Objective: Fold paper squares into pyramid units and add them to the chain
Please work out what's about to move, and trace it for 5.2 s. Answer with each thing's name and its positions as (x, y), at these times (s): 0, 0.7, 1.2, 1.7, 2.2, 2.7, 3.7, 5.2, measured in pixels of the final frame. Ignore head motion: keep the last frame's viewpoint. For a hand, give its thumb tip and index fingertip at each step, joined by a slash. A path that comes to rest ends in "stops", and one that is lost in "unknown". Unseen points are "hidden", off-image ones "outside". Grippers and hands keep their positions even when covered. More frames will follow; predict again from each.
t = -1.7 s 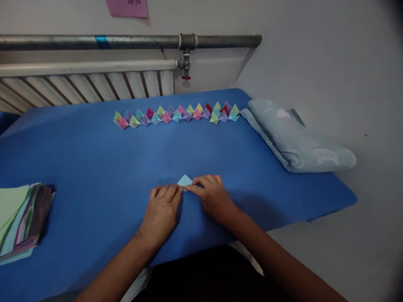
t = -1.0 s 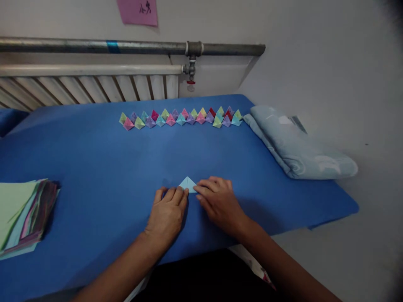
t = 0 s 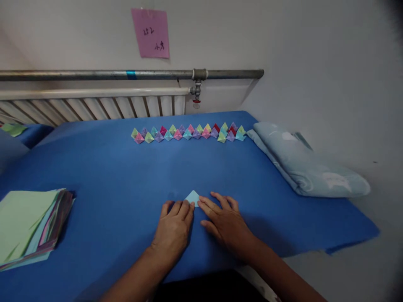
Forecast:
light blue folded origami paper: (193, 199) (194, 200) (197, 201) (200, 202) (199, 200) (199, 199) (180, 175) (183, 178)
left hand: (184, 215)/(194, 203) (186, 212)/(192, 207) (191, 209)/(192, 209) (195, 204)/(194, 202) (192, 206)/(195, 202) (192, 200)/(196, 201) (184, 175)/(184, 175) (180, 178)/(181, 174)
right hand: (201, 220)/(196, 203) (201, 220)/(195, 203) (215, 220)/(209, 206) (223, 217)/(219, 205) (216, 205)/(212, 201) (209, 199)/(204, 197) (187, 173)/(185, 171) (189, 174)/(182, 173)

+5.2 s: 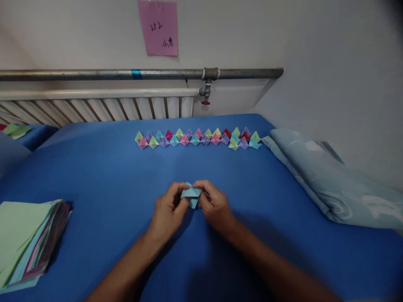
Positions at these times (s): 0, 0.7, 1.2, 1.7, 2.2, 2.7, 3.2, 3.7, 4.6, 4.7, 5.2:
light blue folded origami paper: (191, 195) (189, 194) (186, 202) (185, 198) (183, 197) (184, 195) (184, 193) (180, 198) (194, 211) stops
left hand: (187, 196)/(189, 191) (191, 194)/(185, 186) (187, 189)/(186, 196) (182, 185)/(182, 194) (180, 184)/(179, 194) (182, 184)/(181, 192) (186, 188)/(183, 195) (182, 185)/(177, 192) (192, 220)/(198, 215) (192, 219)/(196, 216) (191, 217)/(194, 213)
right hand: (198, 191)/(190, 189) (195, 191)/(194, 191) (188, 199)/(190, 192) (182, 208)/(184, 212) (182, 206)/(184, 213) (184, 202)/(187, 209) (185, 201)/(187, 209) (197, 193)/(196, 196) (201, 218)/(194, 215) (203, 217)/(196, 212) (203, 216)/(198, 212)

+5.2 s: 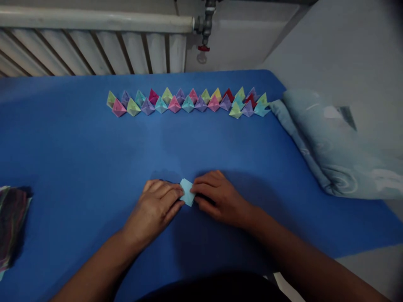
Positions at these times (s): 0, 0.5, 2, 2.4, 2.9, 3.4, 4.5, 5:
left hand: (182, 199)/(186, 194) (181, 196)/(184, 192) (182, 189)/(186, 180) (182, 186)/(183, 170) (183, 186)/(184, 179) (181, 188)/(185, 184) (179, 197)/(184, 193) (179, 189)/(185, 185)
right hand: (196, 196)/(190, 193) (197, 194)/(191, 193) (194, 185)/(195, 189) (193, 183)/(196, 187) (193, 182)/(194, 186) (193, 185)/(196, 186) (196, 184)/(200, 184) (199, 180)/(203, 180)

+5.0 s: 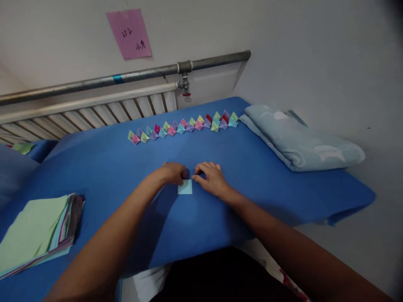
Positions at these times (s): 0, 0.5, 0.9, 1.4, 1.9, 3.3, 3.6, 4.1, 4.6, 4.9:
light blue folded origami paper: (185, 187) (180, 167) (185, 168) (183, 174) (185, 184) (186, 186) (186, 185) (186, 184) stops
left hand: (180, 183)/(183, 180) (179, 170)/(173, 174) (184, 172)/(179, 173) (181, 176)/(178, 176) (179, 186)/(184, 186) (181, 194)/(187, 185) (181, 191)/(187, 185) (182, 190)/(187, 185) (183, 186)/(188, 182) (182, 182)/(186, 176)
right hand: (193, 175)/(195, 175) (189, 170)/(190, 170) (187, 172)/(190, 176) (186, 175)/(187, 179) (192, 185)/(187, 184) (192, 191)/(188, 187) (193, 190)/(189, 186) (194, 189)/(190, 187) (193, 185)/(192, 186) (192, 181)/(192, 185)

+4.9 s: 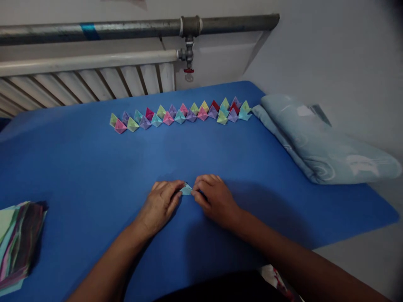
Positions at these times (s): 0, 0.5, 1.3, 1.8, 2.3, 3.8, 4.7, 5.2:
left hand: (180, 192)/(186, 184) (181, 187)/(185, 180) (183, 185)/(185, 175) (183, 185)/(185, 181) (181, 186)/(185, 180) (181, 188)/(187, 188) (178, 190)/(174, 190) (178, 189)/(173, 191)
right hand: (193, 190)/(193, 193) (193, 187)/(196, 192) (193, 187)/(195, 192) (193, 187)/(195, 192) (193, 186)/(195, 192) (189, 187)/(189, 190) (188, 188)/(189, 190) (184, 191)/(189, 190)

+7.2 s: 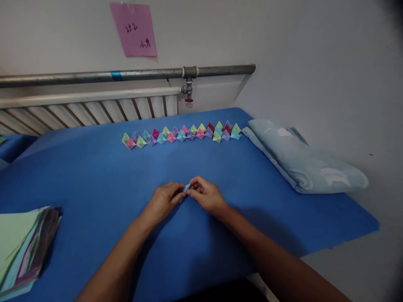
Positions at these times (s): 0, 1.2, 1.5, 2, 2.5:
light blue folded origami paper: (186, 190) (183, 186) (181, 187) (178, 186) (178, 187)
left hand: (184, 193)/(187, 191) (180, 188)/(181, 183) (178, 189)/(179, 184) (176, 185)/(174, 181) (180, 190)/(174, 181)
right hand: (187, 190)/(188, 187) (186, 186)/(182, 183) (186, 187)/(180, 186) (187, 189)/(177, 186) (185, 182)/(181, 185)

